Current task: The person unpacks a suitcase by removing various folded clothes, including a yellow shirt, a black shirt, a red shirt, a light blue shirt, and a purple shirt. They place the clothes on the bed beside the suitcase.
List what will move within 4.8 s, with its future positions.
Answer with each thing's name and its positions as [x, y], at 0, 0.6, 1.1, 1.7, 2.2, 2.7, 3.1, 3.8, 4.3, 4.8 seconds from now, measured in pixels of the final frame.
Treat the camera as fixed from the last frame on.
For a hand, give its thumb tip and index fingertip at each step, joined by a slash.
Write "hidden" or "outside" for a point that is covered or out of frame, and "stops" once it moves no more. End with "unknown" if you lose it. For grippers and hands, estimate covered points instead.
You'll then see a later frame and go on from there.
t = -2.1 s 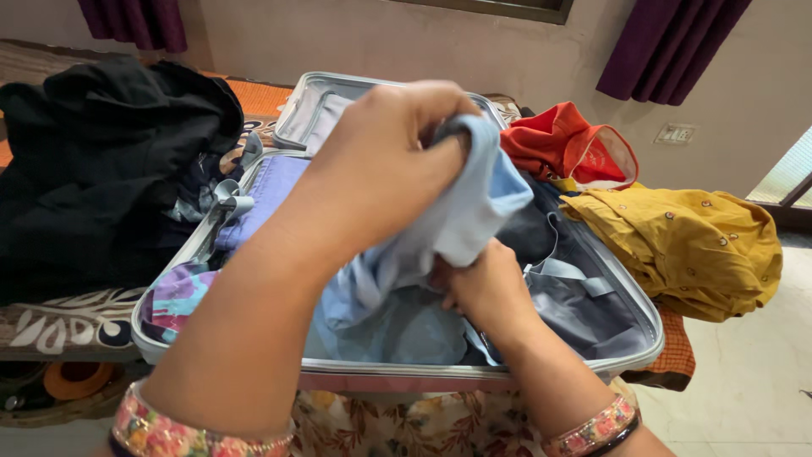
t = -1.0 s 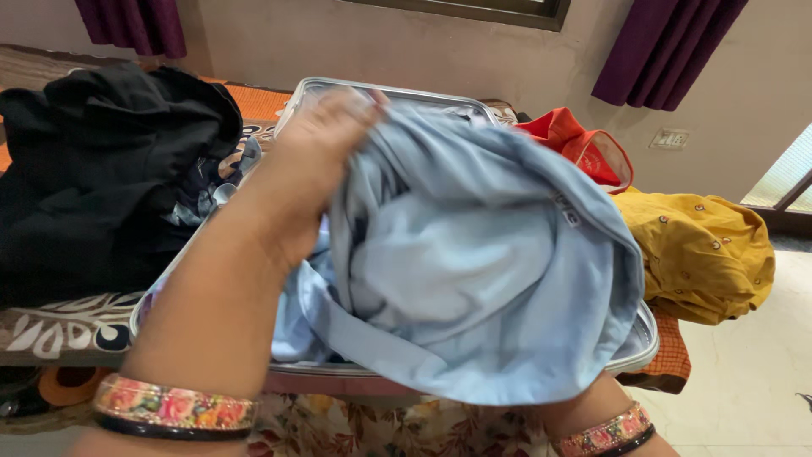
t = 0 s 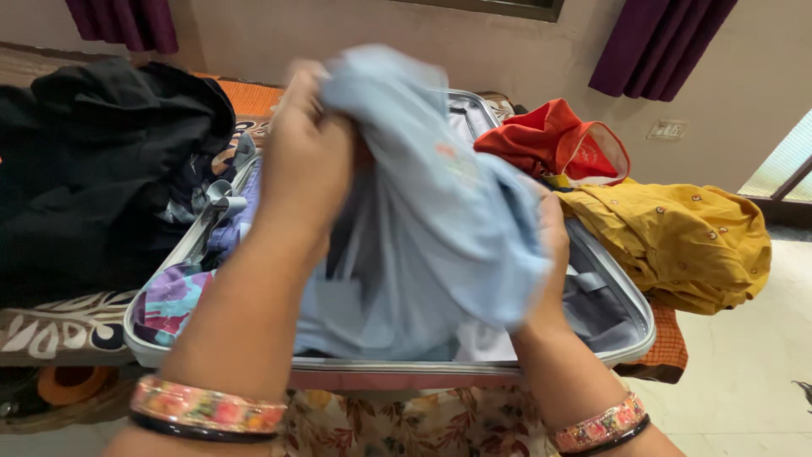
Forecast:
light blue shirt: [419, 216] [449, 99] [491, 229] [465, 167] [361, 173] [592, 132] [642, 197] [643, 205] [628, 221] [628, 221]
left hand: [345, 110]/[354, 86] [337, 5]/[398, 11] [338, 166]/[333, 118] [371, 178]/[409, 170] [304, 86]/[353, 88] [466, 173]/[450, 132] [444, 181]/[442, 160] [396, 222]/[394, 210] [396, 277]/[366, 229] [370, 272]/[372, 231]
right hand: [498, 218]/[509, 195] [416, 261]/[435, 202] [551, 196]/[507, 177] [590, 146]/[476, 122] [441, 238]/[504, 117] [606, 132]/[646, 89] [594, 217]/[633, 202] [589, 234]/[619, 212] [417, 274]/[418, 249] [415, 280]/[416, 258]

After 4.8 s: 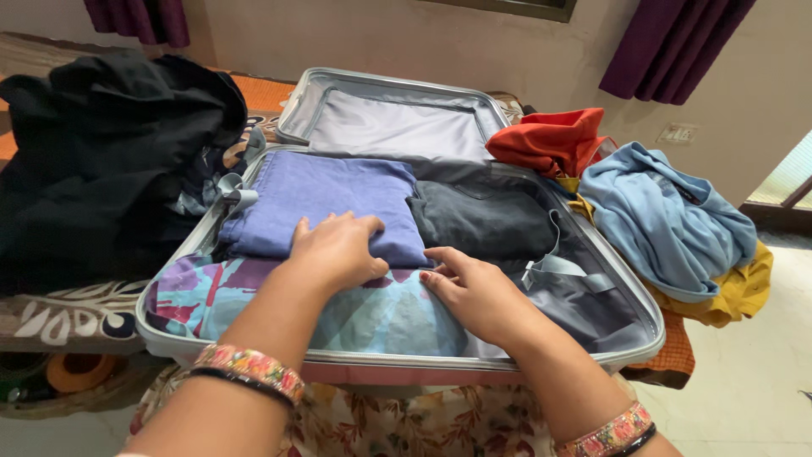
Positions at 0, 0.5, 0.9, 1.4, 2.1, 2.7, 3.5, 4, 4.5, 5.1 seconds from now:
purple-blue trousers: [326, 203] [325, 195] [386, 235] [361, 244] [512, 133] [576, 149] [310, 227] [319, 230] [345, 230] [440, 150]
left hand: [378, 268]/[381, 227] [351, 211]/[344, 213] [402, 116]/[388, 122] [451, 301]/[439, 292] [448, 203]/[453, 214] [453, 145]/[452, 88] [355, 236]/[391, 213] [359, 223]/[382, 217] [331, 199]/[383, 205] [562, 244]/[521, 166]
right hand: [424, 276]/[425, 254] [427, 274]/[426, 254] [482, 209]/[439, 208] [460, 243]/[441, 247] outside outside [412, 286]/[399, 228] [435, 238]/[427, 234] [512, 223]/[480, 239] [639, 108]/[526, 134]

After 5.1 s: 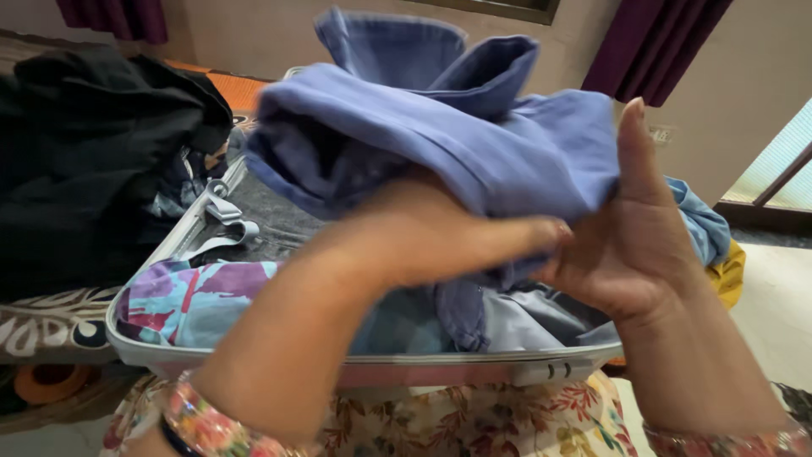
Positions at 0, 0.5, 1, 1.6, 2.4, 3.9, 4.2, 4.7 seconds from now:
purple-blue trousers: [438, 146] [567, 91] [440, 186] [372, 188] [374, 147] [472, 148] [445, 121] [243, 62]
left hand: [554, 243]/[515, 169] [419, 109]/[479, 134] [360, 102]/[387, 128] [298, 86]/[336, 103] [344, 122]/[374, 129] [451, 182]/[326, 92] [407, 157]/[427, 151] [171, 20]/[198, 11]
right hand: [629, 112]/[520, 137] [733, 67]/[666, 44] [560, 139]/[508, 128] [568, 146]/[518, 144] [746, 145]/[627, 111] [504, 174]/[470, 157] [515, 144]/[457, 122] [390, 166]/[370, 166]

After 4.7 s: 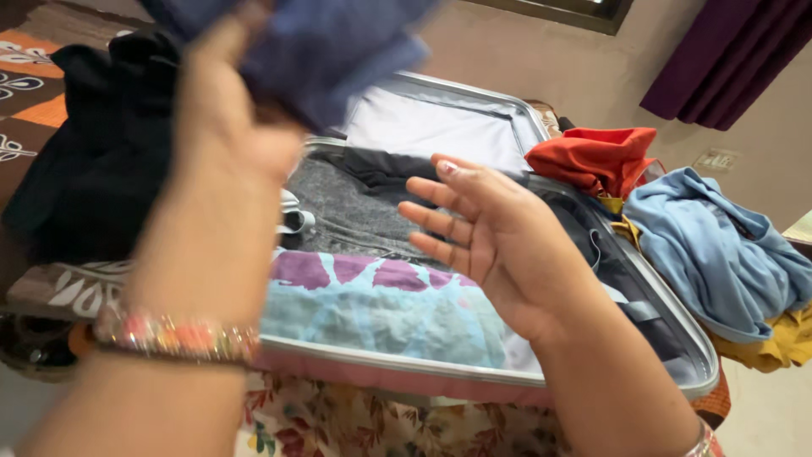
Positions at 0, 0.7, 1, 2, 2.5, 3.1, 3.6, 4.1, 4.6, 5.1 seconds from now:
purple-blue trousers: [317, 51] [168, 73] [180, 75] stops
dark charcoal garment: [574, 228] [574, 228] [574, 228] [574, 228] [574, 228] [574, 228] [574, 228] [574, 228] [574, 228] [534, 208]
left hand: [254, 5]/outside [216, 120]/[193, 114] [383, 187]/[360, 147] [411, 251]/[403, 230] [436, 275]/[419, 222] [425, 245]/[415, 233] [432, 264]/[424, 251] [441, 224]/[433, 219] [437, 216]/[434, 212] [434, 221]/[430, 218]
right hand: [461, 167]/[433, 164] [444, 222]/[426, 212] [452, 252]/[446, 248] [459, 263]/[459, 259] [456, 267]/[455, 262] [457, 270]/[457, 261] [465, 267]/[462, 263] [480, 256]/[499, 231] [478, 280]/[477, 257] [490, 249]/[481, 242]

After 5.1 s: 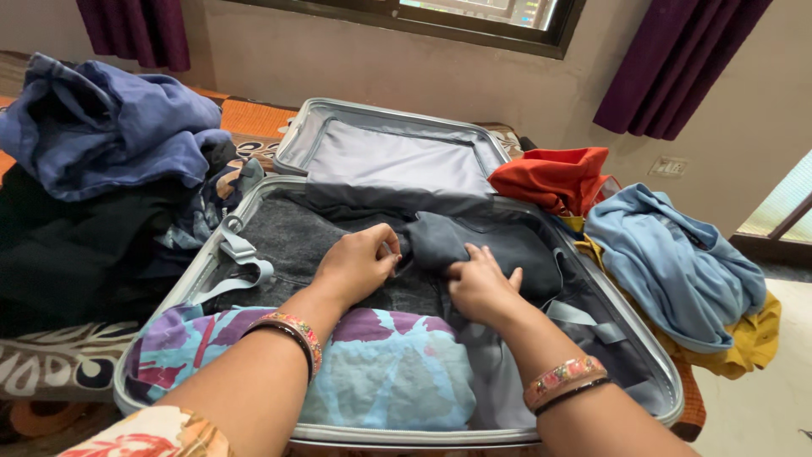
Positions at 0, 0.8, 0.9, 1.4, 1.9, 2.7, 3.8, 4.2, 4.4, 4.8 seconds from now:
dark charcoal garment: [482, 250] [486, 197] [475, 175] [389, 237] [442, 233] [408, 228] [358, 225] [400, 233] [432, 242] [429, 243]
left hand: [395, 258]/[391, 255] [352, 243]/[356, 247] [336, 240]/[342, 244] [320, 198]/[365, 205] [350, 188]/[388, 217] [360, 201]/[405, 203] [250, 180]/[291, 162] [311, 184]/[363, 181] [365, 207]/[397, 212] [365, 211]/[390, 213]
right hand: [455, 280]/[446, 273] [552, 170]/[529, 159] [581, 148]/[559, 128] [496, 222]/[483, 217] [438, 246]/[437, 241] [417, 277]/[471, 186] [517, 248]/[595, 217] [388, 283]/[423, 240] [409, 267]/[430, 264] [435, 247]/[441, 256]

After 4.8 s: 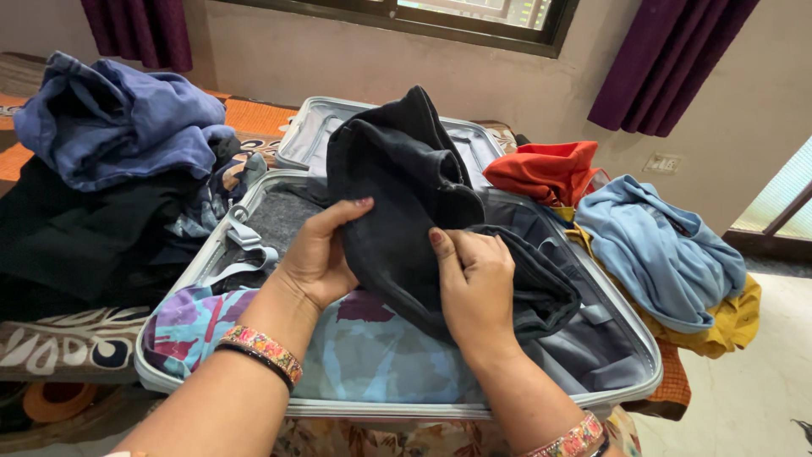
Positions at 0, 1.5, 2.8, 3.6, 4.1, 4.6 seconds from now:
dark charcoal garment: [425, 222] [452, 239] [95, 71] [21, 147] stops
teal and purple patterned cloth: [324, 347] [324, 347] [324, 347] [324, 347] [342, 343] [374, 220]
left hand: [366, 200]/[390, 202] [442, 245]/[427, 272] outside [409, 313]/[417, 289] [414, 346]/[410, 311] [372, 100]/[367, 99]
right hand: [433, 234]/[438, 243] [595, 179]/[557, 164] [424, 249]/[411, 247] [443, 302]/[438, 303] [478, 259]/[463, 267] [506, 231]/[477, 240]

